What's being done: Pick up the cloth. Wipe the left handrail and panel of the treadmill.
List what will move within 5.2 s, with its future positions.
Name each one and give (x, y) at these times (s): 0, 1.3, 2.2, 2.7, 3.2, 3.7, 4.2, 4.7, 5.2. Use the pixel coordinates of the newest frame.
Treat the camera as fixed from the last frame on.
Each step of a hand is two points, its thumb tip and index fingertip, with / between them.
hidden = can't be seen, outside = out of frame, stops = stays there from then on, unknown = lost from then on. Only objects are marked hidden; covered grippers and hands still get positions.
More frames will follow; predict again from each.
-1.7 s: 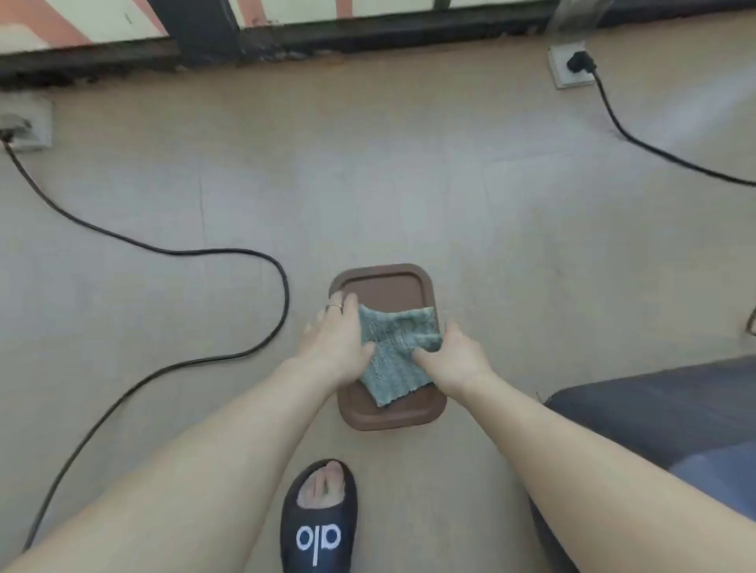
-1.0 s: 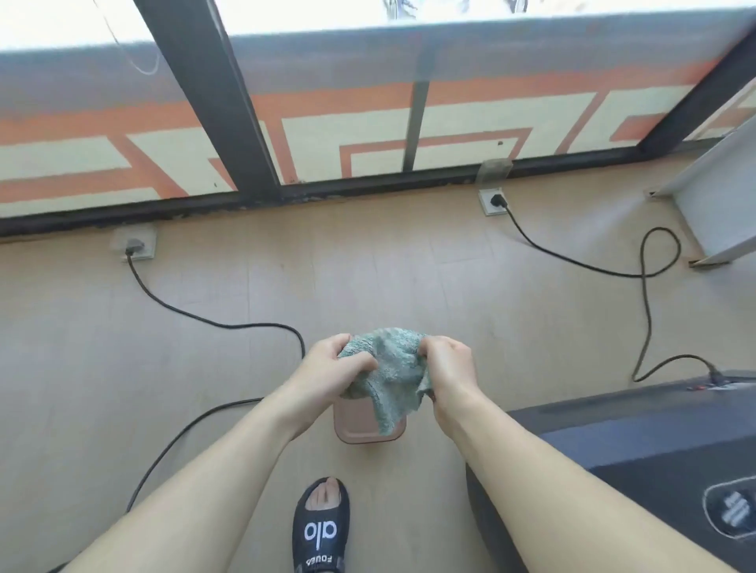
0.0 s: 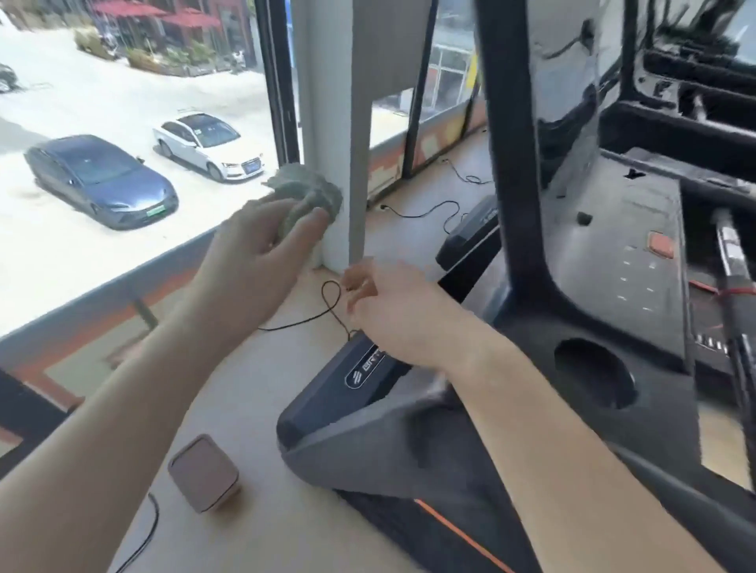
green cloth: (305, 197) (611, 346) (576, 376) (641, 367) (640, 397) (673, 448) (734, 512) outside outside
left hand: (322, 213)/(319, 256) (628, 398)/(601, 342) (603, 407)/(563, 351) (676, 401)/(637, 367) (658, 440)/(622, 379) (710, 530)/(652, 451) outside/(716, 486) outside (693, 517)/(624, 454)
right hand: (357, 295)/(334, 276) (692, 379)/(653, 320) (693, 385)/(659, 327) (726, 388)/(655, 329) (710, 385)/(653, 338) outside/(712, 397) outside/(744, 478) outside outside

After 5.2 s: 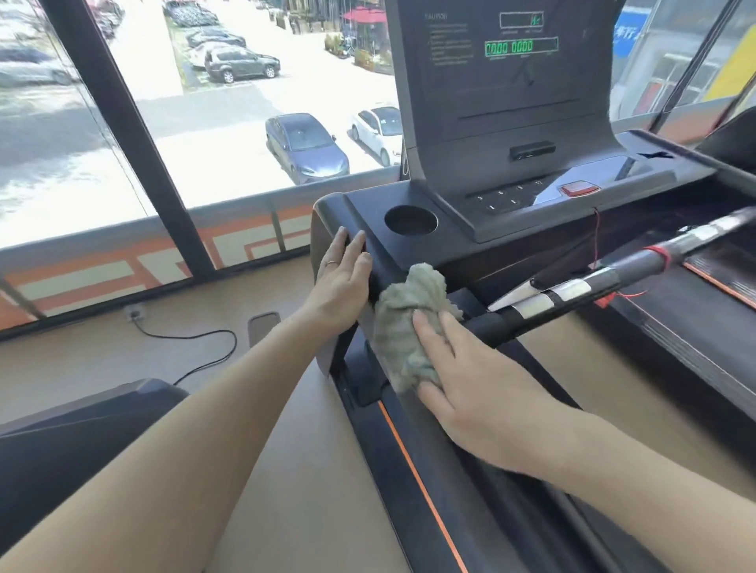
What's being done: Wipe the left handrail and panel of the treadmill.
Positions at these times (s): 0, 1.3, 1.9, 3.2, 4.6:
green cloth: (411, 327) (384, 322) (426, 371) (492, 490) (505, 533)
left hand: (366, 254)/(365, 232) (357, 259)/(362, 233) (363, 259)/(364, 234) (434, 312)/(457, 333) (366, 313)/(388, 297)
right hand: (433, 387)/(432, 355) (371, 379)/(346, 324) (428, 406)/(415, 335) (490, 550)/(446, 499) outside/(479, 505)

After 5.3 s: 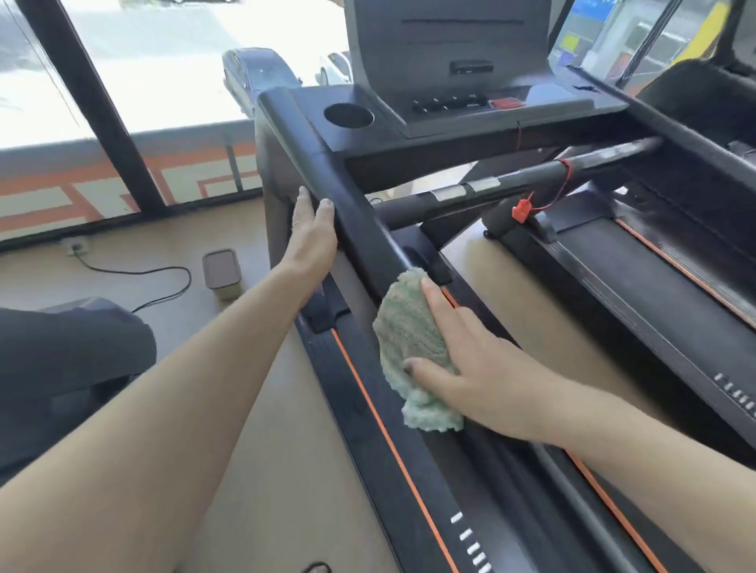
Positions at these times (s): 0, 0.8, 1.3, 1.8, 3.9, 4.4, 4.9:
green cloth: (416, 348) (456, 387) (478, 409) (516, 424) outside (357, 345) (392, 381)
left hand: (323, 198)/(303, 187) (395, 249)/(373, 220) (392, 251)/(371, 221) (391, 256)/(374, 223) (398, 259)/(381, 226) (376, 236)/(367, 219) (380, 252)/(369, 223)
right hand: (404, 360)/(413, 275) (444, 419)/(428, 334) (495, 419)/(483, 339) (539, 461)/(498, 481) outside/(578, 540) (362, 340)/(347, 280) (365, 376)/(359, 329)

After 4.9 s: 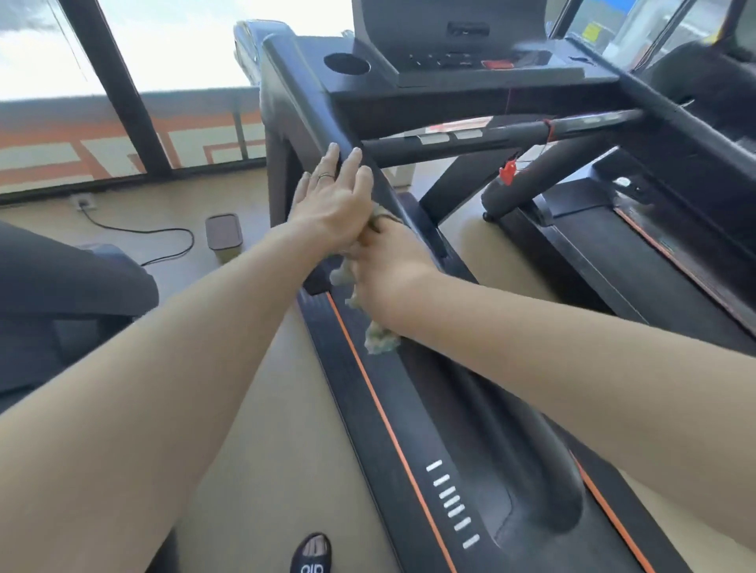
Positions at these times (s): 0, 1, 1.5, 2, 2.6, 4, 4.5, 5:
green cloth: (366, 284) (560, 473) (535, 443) (508, 414) (446, 292) (353, 163) (381, 129) (423, 84)
left hand: (362, 168)/(356, 149) (450, 288)/(422, 257) (445, 293)/(425, 265) (442, 289)/(425, 258) (361, 167)/(358, 176) (301, 115)/(315, 140) (363, 95)/(349, 97) (415, 88)/(408, 72)
right hand: (343, 273)/(341, 239) (576, 477)/(535, 393) (530, 390)/(486, 357) (483, 358)/(458, 334) (438, 260)/(416, 238) (340, 150)/(321, 153) (392, 110)/(373, 125) (411, 60)/(407, 70)

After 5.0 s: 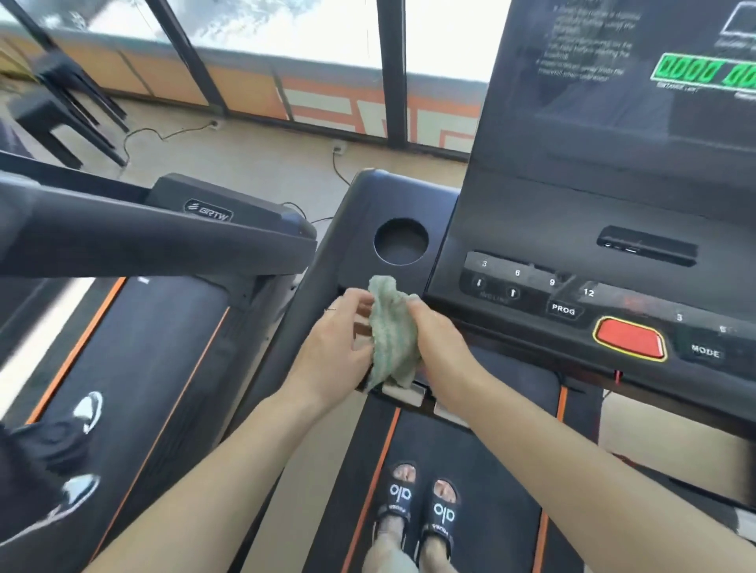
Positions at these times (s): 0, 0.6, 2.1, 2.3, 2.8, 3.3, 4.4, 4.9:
green cloth: (391, 334) (368, 304) (412, 238) (385, 243) (360, 255) (354, 354) (387, 376) (379, 382)
left hand: (381, 333)/(385, 310) (362, 258)/(364, 263) (423, 238)/(429, 202) (392, 239)/(401, 214) (346, 252)/(359, 231) (354, 358)/(366, 363) (364, 372)/(370, 335) (371, 387)/(358, 391)
right hand: (404, 297)/(375, 315) (403, 279)/(398, 280) (443, 385)/(446, 403) (449, 414)/(449, 407) (443, 396)/(446, 400) (453, 407)/(452, 397) (414, 394)/(419, 337) (414, 389)/(428, 326)

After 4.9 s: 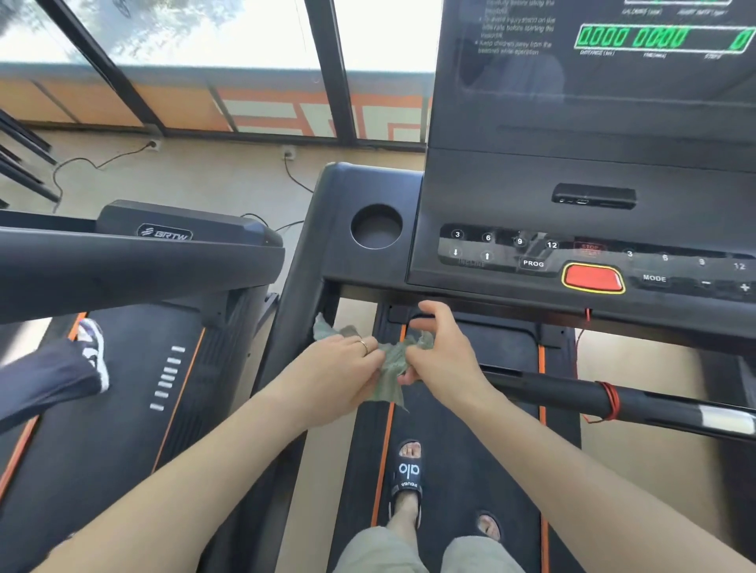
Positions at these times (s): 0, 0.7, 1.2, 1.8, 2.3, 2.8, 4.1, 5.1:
green cloth: (380, 364) (391, 363) (412, 372) (468, 382) (484, 382) (502, 387) (570, 394) (582, 408)
left hand: (374, 369)/(363, 376) (397, 374)/(385, 348) (415, 374)/(420, 350) (464, 381)/(469, 364) (475, 388)/(474, 375) (544, 398)/(557, 381) (576, 353)/(568, 363) (588, 358)/(573, 377)
right hand: (415, 363)/(416, 303) (442, 347)/(434, 315) (504, 349)/(493, 312) (516, 317)/(505, 344) (603, 365)/(573, 365) (606, 346)/(590, 355) (650, 387)/(633, 374) (656, 379)/(664, 403)

